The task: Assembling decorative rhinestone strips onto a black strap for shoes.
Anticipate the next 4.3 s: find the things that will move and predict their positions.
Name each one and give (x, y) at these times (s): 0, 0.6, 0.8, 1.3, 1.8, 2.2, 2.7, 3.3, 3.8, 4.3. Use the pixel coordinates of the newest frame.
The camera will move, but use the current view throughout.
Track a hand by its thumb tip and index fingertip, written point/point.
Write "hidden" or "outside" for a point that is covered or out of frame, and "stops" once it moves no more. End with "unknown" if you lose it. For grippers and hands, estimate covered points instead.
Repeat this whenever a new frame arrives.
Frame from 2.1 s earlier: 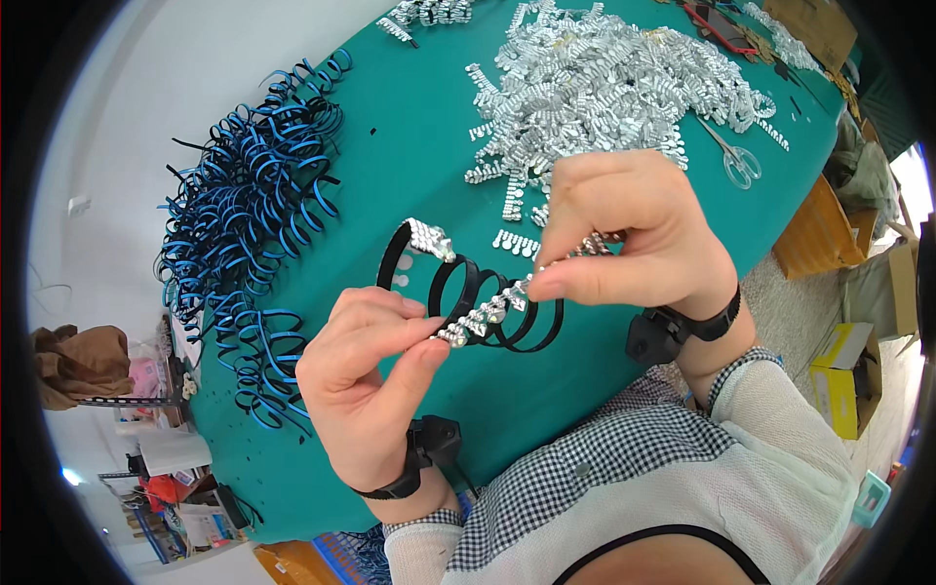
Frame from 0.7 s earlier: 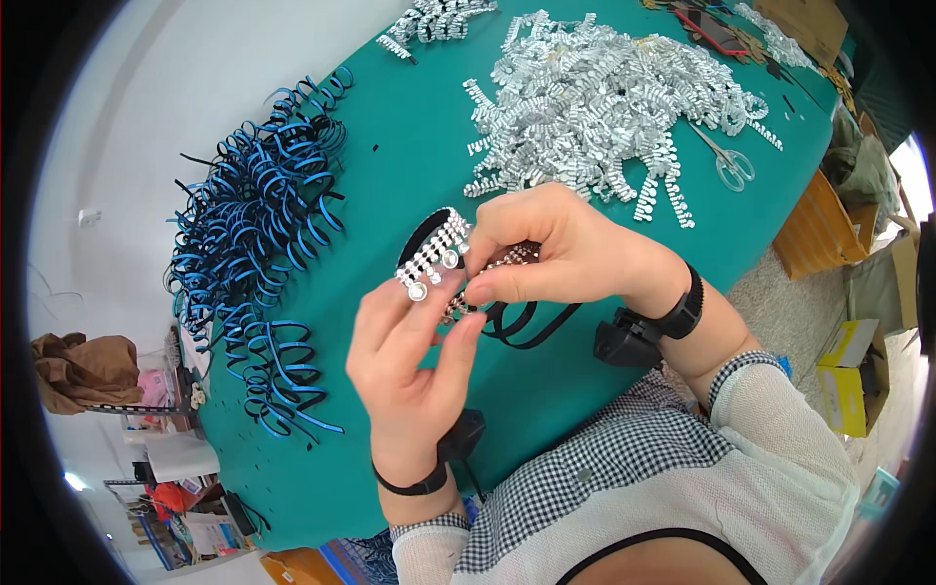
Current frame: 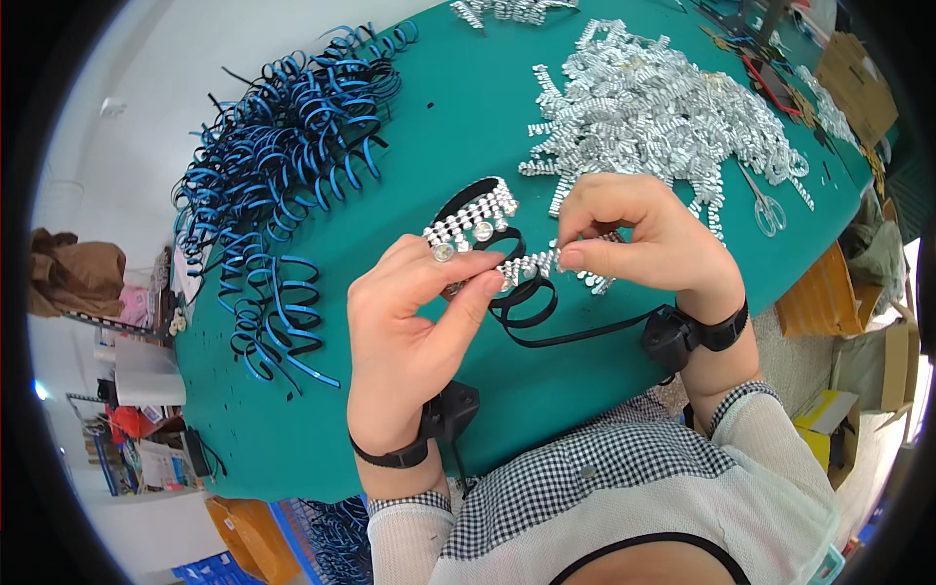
black spiral strap with rhinestone strip: (505, 263) (555, 299) (561, 291) (562, 309) (480, 272) (484, 266) (487, 268) (503, 269) (516, 284) (530, 297)
left hand: (489, 281)/(486, 255) (518, 259)/(514, 257) (524, 254)/(522, 249) (519, 272)/(519, 268) (436, 280)/(439, 269) (447, 264)/(425, 297) (456, 267)/(433, 303) (455, 285)/(456, 266) (488, 312)/(480, 286) (498, 339)/(492, 306)
right hand: (568, 263)/(568, 244) (607, 225)/(629, 217) (613, 219)/(635, 212) (604, 245)/(623, 233) (529, 265)/(532, 250) (508, 259)/(514, 247) (512, 263)/(520, 252) (546, 277)/(532, 261) (588, 303)/(589, 293) (583, 280)/(581, 265)

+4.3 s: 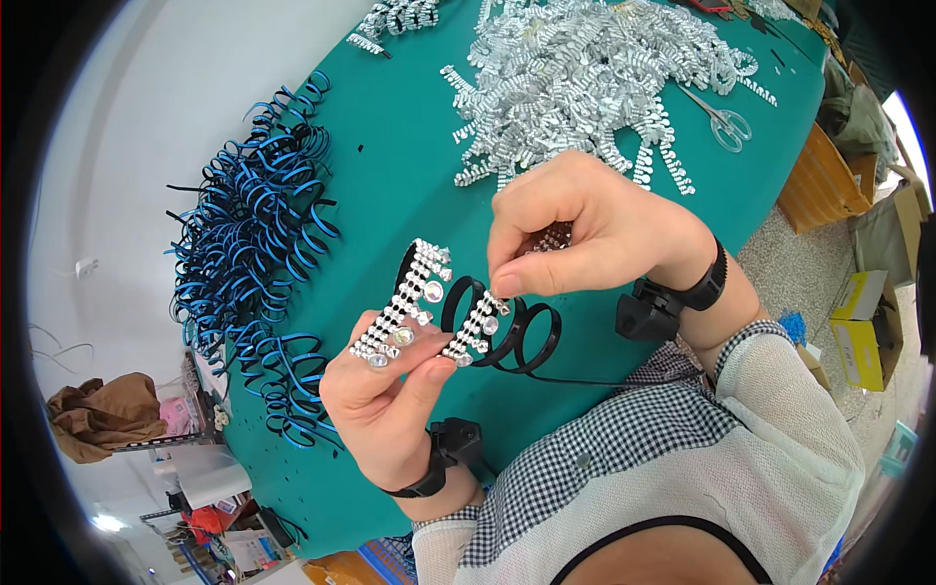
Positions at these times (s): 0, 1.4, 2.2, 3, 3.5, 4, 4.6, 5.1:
black spiral strap with rhinestone strip: (468, 322) (449, 262) (446, 292) (456, 308) (462, 318) (461, 321) (468, 287) (475, 316)
left hand: (456, 366)/(439, 339) (372, 292)/(376, 271) (437, 320)/(421, 290) (449, 347)/(424, 322) (458, 370)/(437, 345) (442, 385)/(436, 350) (433, 315)/(422, 276) (462, 322)/(469, 315)
right hand: (509, 292)/(509, 274) (475, 263)/(475, 253) (500, 268)/(493, 246) (521, 285)/(526, 260) (509, 289)/(514, 265) (493, 297)/(479, 280) (494, 269)/(492, 258) (485, 300)/(482, 286)

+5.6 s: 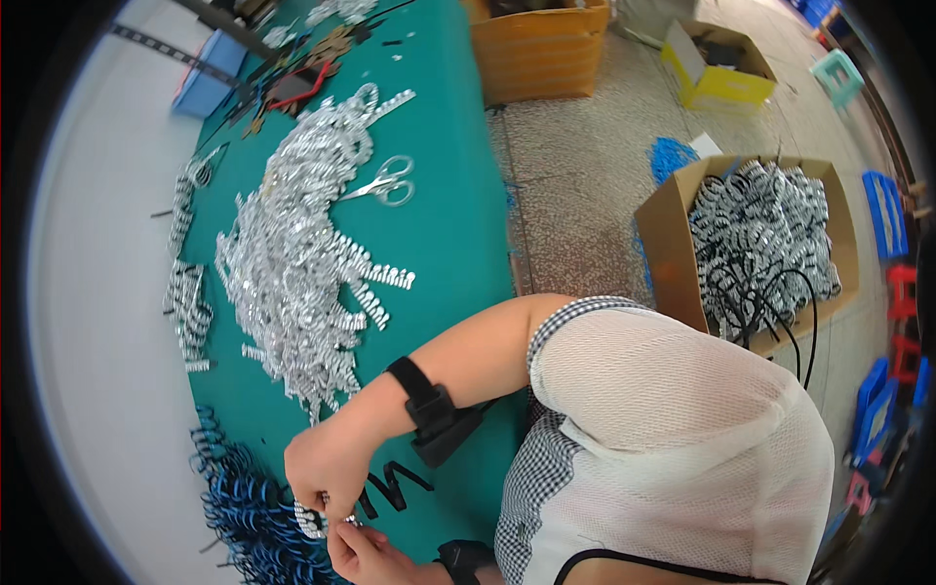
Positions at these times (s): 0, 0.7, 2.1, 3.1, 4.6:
black spiral strap with rhinestone strip: (348, 515) (342, 512) (337, 536) (338, 522) (329, 535)
left hand: (336, 523)/(365, 528) (339, 530)/(357, 531) (374, 558)/(355, 551) (347, 558)/(341, 533) (358, 541)/(339, 537)

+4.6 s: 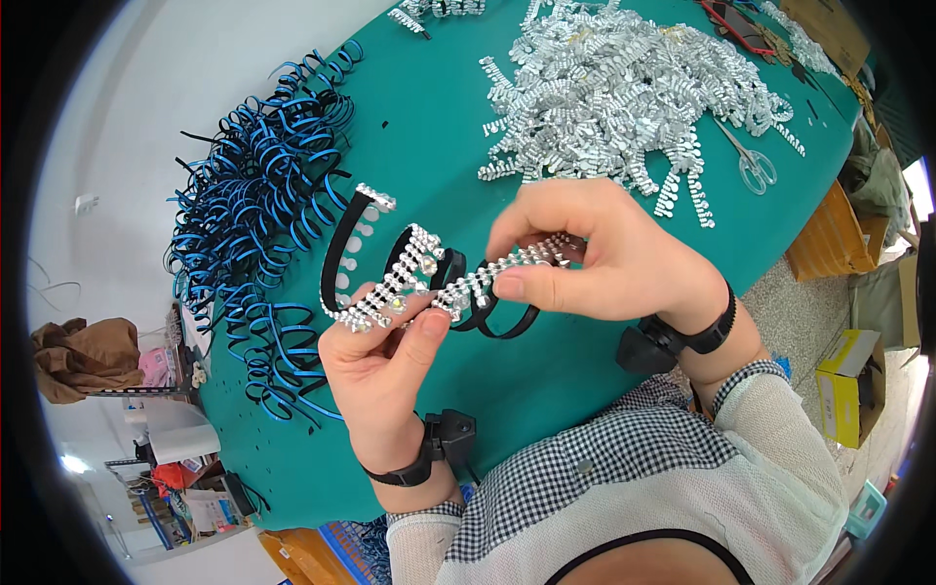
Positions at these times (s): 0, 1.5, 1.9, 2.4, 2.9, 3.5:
black spiral strap with rhinestone strip: (431, 278) (465, 281) (461, 299) (466, 294) (460, 269) (450, 222)
left hand: (444, 320)/(429, 292) (476, 334)/(453, 320) (471, 361)/(439, 332) (462, 360)/(439, 315) (404, 325)/(446, 250) (484, 288)/(472, 250)
right hand: (507, 283)/(523, 269) (545, 278)/(552, 261) (527, 287)/(527, 274) (513, 291)/(504, 271) (507, 259)/(510, 267) (494, 266)/(499, 256)

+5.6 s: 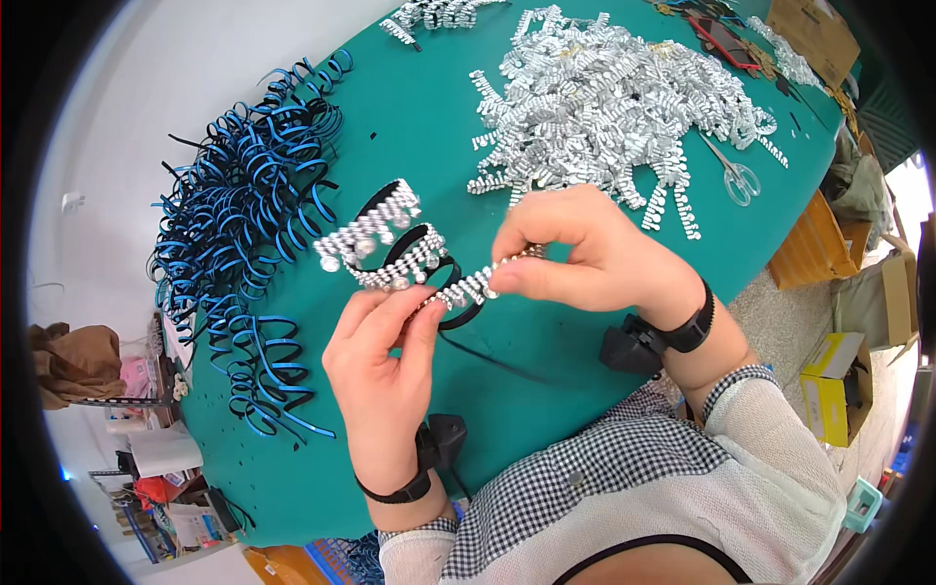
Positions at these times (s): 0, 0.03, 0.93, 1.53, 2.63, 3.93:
black spiral strap with rhinestone strip: (417, 266) (412, 268) (431, 287) (447, 304) (478, 241) (437, 255)
left hand: (432, 308)/(419, 290) (430, 310)/(417, 290) (455, 360)/(431, 331) (461, 372)/(430, 365) (432, 305)/(423, 277) (466, 301)/(461, 277)
right hand: (502, 279)/(511, 269) (511, 288)/(520, 277) (537, 280)/(543, 266) (525, 298)/(528, 285) (512, 270)/(510, 259) (547, 274)/(544, 264)

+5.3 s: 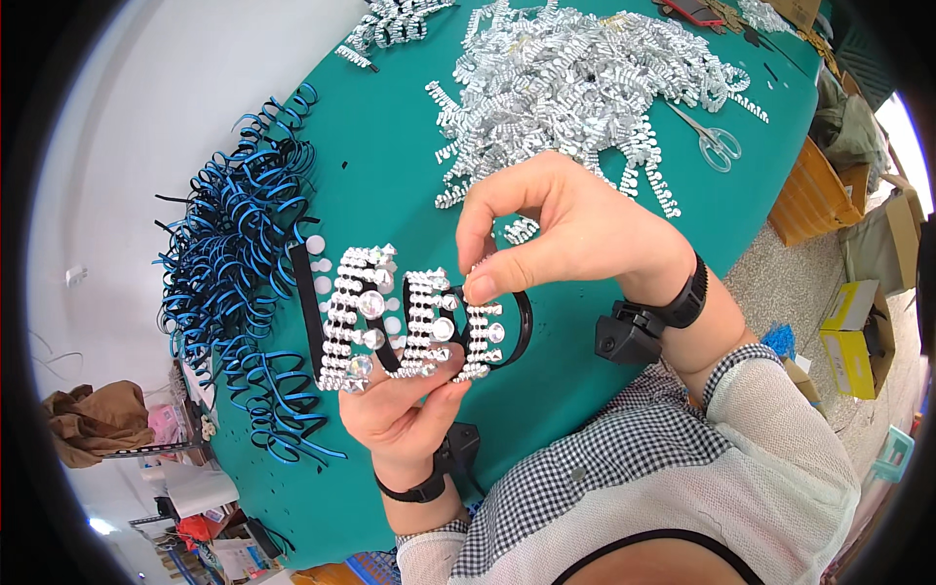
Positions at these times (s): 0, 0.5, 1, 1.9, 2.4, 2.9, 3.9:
black spiral strap with rhinestone strip: (421, 319) (400, 298) (402, 273) (376, 278) (374, 280) stops
left hand: (472, 380)/(439, 364) (422, 363)/(424, 327) (406, 326)/(415, 296) (430, 322)/(416, 302) (430, 323)/(414, 303) (426, 323)/(410, 305) (432, 325)/(418, 309)
right hand: (478, 299)/(472, 274) (453, 303)/(452, 283) (440, 288)/(451, 277) (454, 286)/(436, 263) (453, 282)/(433, 266) (450, 281)/(423, 258) (454, 277)/(446, 268)

